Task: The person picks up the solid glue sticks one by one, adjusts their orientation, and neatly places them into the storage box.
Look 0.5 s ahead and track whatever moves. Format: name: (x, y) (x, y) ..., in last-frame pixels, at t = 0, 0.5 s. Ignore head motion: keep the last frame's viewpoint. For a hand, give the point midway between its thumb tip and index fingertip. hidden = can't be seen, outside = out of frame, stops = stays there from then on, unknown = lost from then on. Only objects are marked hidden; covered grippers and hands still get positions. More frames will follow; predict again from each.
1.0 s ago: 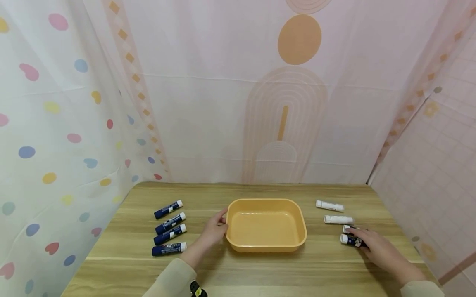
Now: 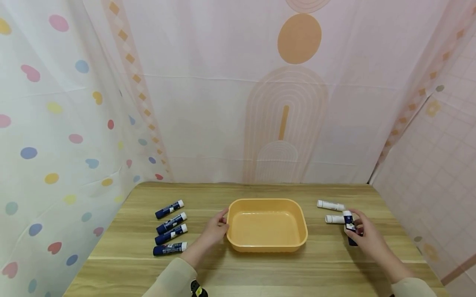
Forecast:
blue glue stick with white end: (350, 228) (332, 221)
right hand: (335, 219) (318, 212)

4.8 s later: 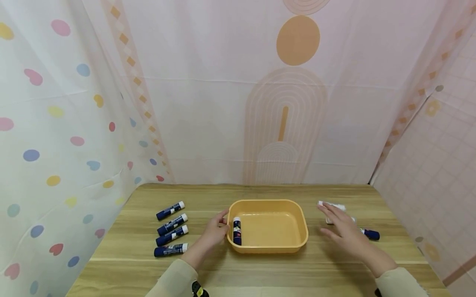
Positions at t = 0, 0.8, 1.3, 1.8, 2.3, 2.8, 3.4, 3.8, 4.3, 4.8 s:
blue glue stick with white end: (363, 233) (363, 233) (360, 233) (359, 231) (351, 221) (344, 217) (304, 208) (276, 213) (254, 226) (246, 230)
right hand: (307, 216) (347, 225) (347, 228) (345, 227) (335, 217) (331, 208) (292, 201) (264, 207) (240, 218) (231, 224)

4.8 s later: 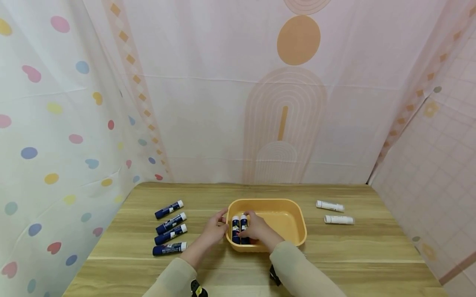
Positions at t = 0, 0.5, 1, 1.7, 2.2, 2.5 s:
right hand: (230, 223) (230, 225) (236, 218) (274, 210) (291, 214) (290, 218)

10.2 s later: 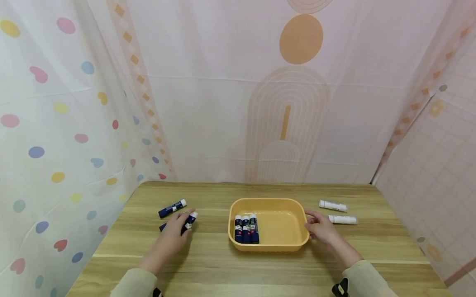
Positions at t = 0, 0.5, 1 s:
blue glue stick with white end: (187, 226) (201, 221) (229, 211)
left hand: (183, 217) (194, 211) (219, 202)

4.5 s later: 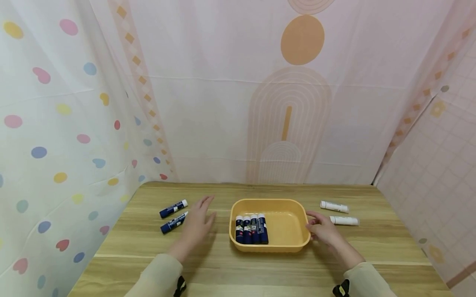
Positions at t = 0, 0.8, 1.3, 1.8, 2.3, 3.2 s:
blue glue stick with white end: (176, 223) (176, 223) (176, 223) (181, 219) (193, 217) (227, 205)
left hand: (205, 203) (175, 214) (173, 214) (176, 210) (185, 208) (218, 196)

